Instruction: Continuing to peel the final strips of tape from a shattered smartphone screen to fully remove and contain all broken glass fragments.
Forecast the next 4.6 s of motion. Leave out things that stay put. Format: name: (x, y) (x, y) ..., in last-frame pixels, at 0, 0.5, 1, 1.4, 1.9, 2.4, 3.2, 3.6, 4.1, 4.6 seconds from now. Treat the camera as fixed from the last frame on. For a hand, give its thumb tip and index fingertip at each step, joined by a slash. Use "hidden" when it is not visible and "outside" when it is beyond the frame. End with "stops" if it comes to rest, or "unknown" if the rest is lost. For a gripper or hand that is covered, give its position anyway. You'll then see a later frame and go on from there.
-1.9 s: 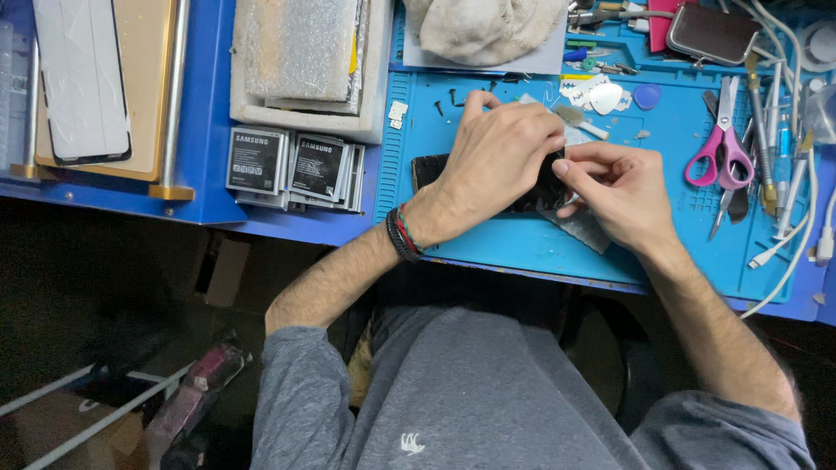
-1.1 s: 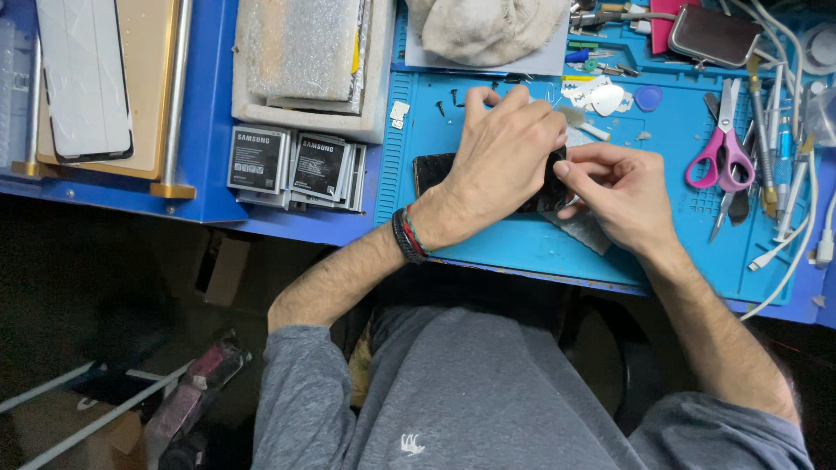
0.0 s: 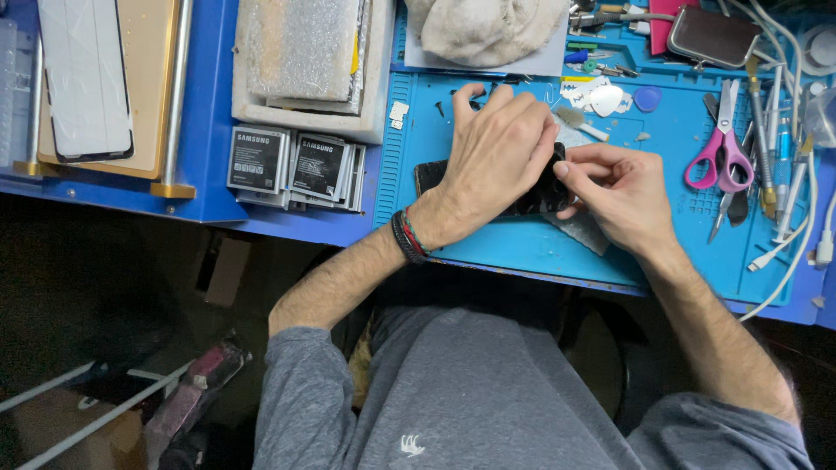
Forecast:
left hand: (551, 125)/(541, 136) (548, 194)/(537, 115) (508, 219)/(526, 136) (508, 223)/(533, 143) (526, 238)/(533, 144) (526, 228)/(543, 153) stops
right hand: (559, 167)/(556, 164) (564, 164)/(562, 157) (607, 144)/(573, 142) (562, 163)/(567, 159) (567, 151)/(570, 157) (573, 154)/(584, 154) (622, 164)/(627, 164) (635, 151)/(668, 179) (564, 180)/(565, 155) (590, 152)/(577, 160)

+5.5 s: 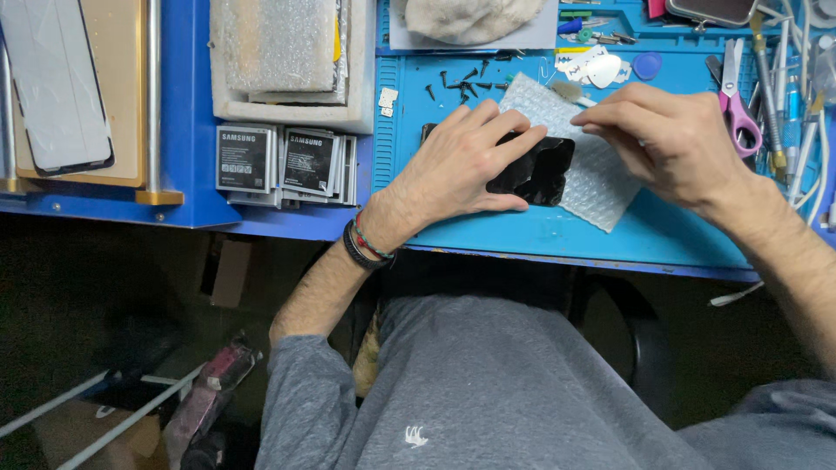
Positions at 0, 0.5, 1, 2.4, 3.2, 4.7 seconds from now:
left hand: (525, 211)/(542, 130) (524, 211)/(540, 130) (523, 210)/(540, 130) (546, 198)/(550, 118) (585, 125)/(557, 129) (575, 129)/(545, 131)
right hand: (601, 123)/(582, 119) (573, 153)/(579, 145) (588, 131)/(577, 139) (647, 119)/(646, 111) (569, 143)/(577, 144) (569, 143)/(576, 140)

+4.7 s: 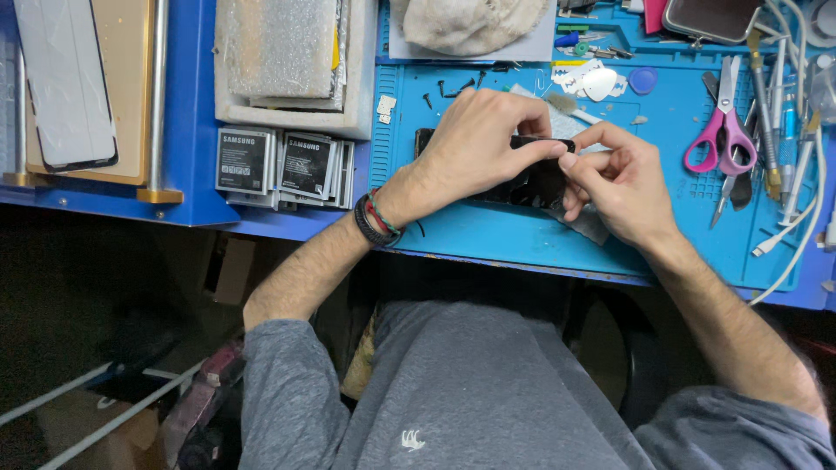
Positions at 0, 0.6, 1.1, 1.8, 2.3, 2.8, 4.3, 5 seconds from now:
left hand: (565, 146)/(536, 147) (559, 144)/(544, 138) (526, 139)/(536, 145) (556, 129)/(558, 137) (529, 131)/(545, 134) (558, 138)/(548, 139) (530, 143)/(531, 108) (516, 217)/(531, 140)

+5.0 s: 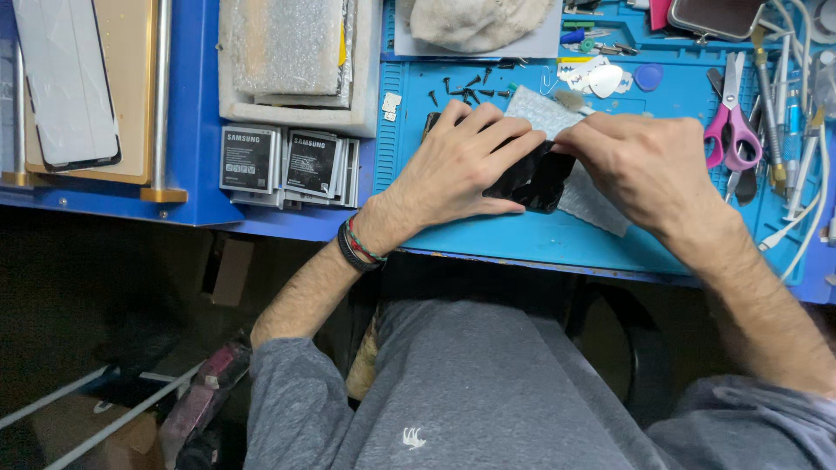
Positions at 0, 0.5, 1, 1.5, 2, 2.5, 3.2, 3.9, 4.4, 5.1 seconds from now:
left hand: (522, 212)/(539, 134) (524, 227)/(537, 135) (525, 207)/(536, 137) (526, 208)/(534, 137) (524, 209)/(535, 137) (524, 212)/(534, 136) (522, 212)/(536, 134) (521, 211)/(538, 133) (525, 223)/(551, 122) (575, 143)/(534, 144)
right hand: (566, 138)/(572, 140) (574, 130)/(575, 153) (572, 138)/(579, 142) (570, 155)/(571, 151) (570, 162)/(574, 144) (613, 128)/(634, 134) (666, 113)/(636, 116) (634, 125)/(649, 129) (558, 159)/(558, 156) (564, 156)/(559, 143)

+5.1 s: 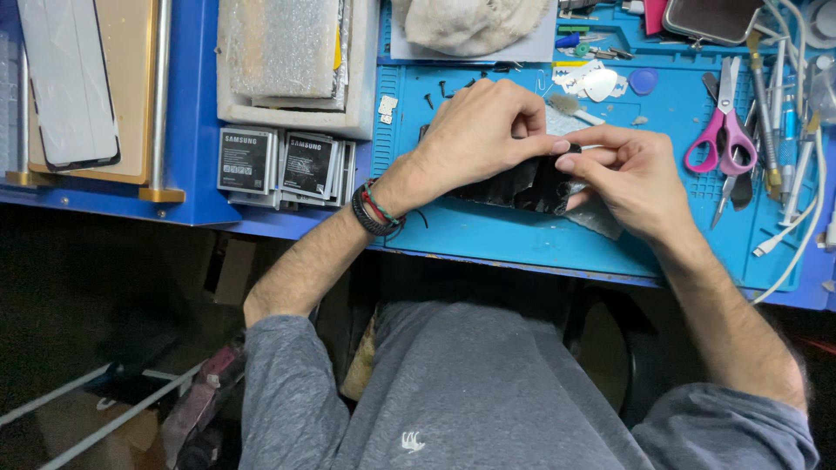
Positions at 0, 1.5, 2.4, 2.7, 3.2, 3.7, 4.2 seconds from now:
black smartphone with shattered screen: (499, 170) (544, 155) (528, 181) stops
left hand: (568, 146)/(528, 146) (517, 132)/(512, 135) (505, 148)/(501, 163) (509, 146)/(508, 156) (516, 135)/(510, 152) (514, 147)/(504, 157) (517, 151)/(502, 163)
right hand: (559, 159)/(554, 146) (585, 123)/(555, 127) (544, 157)/(537, 131) (550, 136)/(538, 140) (542, 153)/(539, 115) (537, 151)/(529, 137) (536, 149)/(534, 139)

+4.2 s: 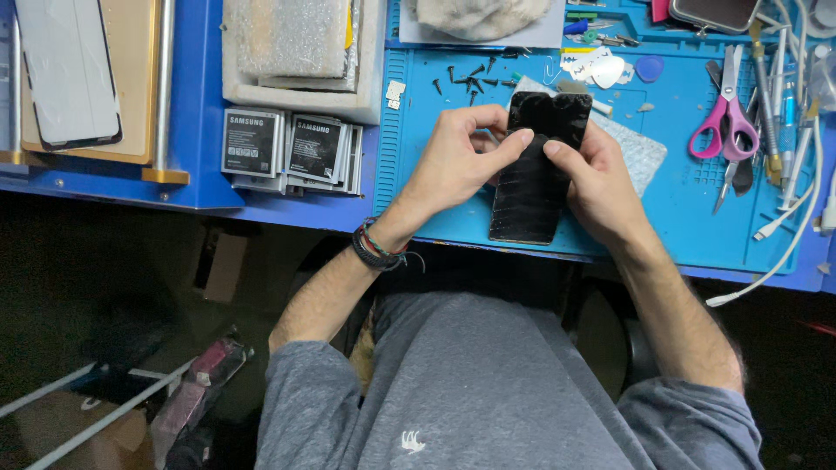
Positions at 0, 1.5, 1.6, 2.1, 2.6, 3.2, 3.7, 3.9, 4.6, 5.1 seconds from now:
left hand: (528, 137)/(512, 149) (517, 134)/(530, 130) (519, 134)/(531, 128) (525, 125)/(529, 133) (531, 123)/(527, 137) (528, 134)/(515, 142) (529, 130)/(509, 137) (537, 116)/(522, 135) (537, 114)/(538, 120) (536, 135)/(532, 130)
right hand: (544, 136)/(542, 127) (548, 129)/(542, 116) (547, 124)/(543, 121) (535, 145)/(540, 120) (532, 143)/(539, 113) (543, 136)/(535, 111) (548, 127)/(536, 104) (545, 138)/(541, 97) stops

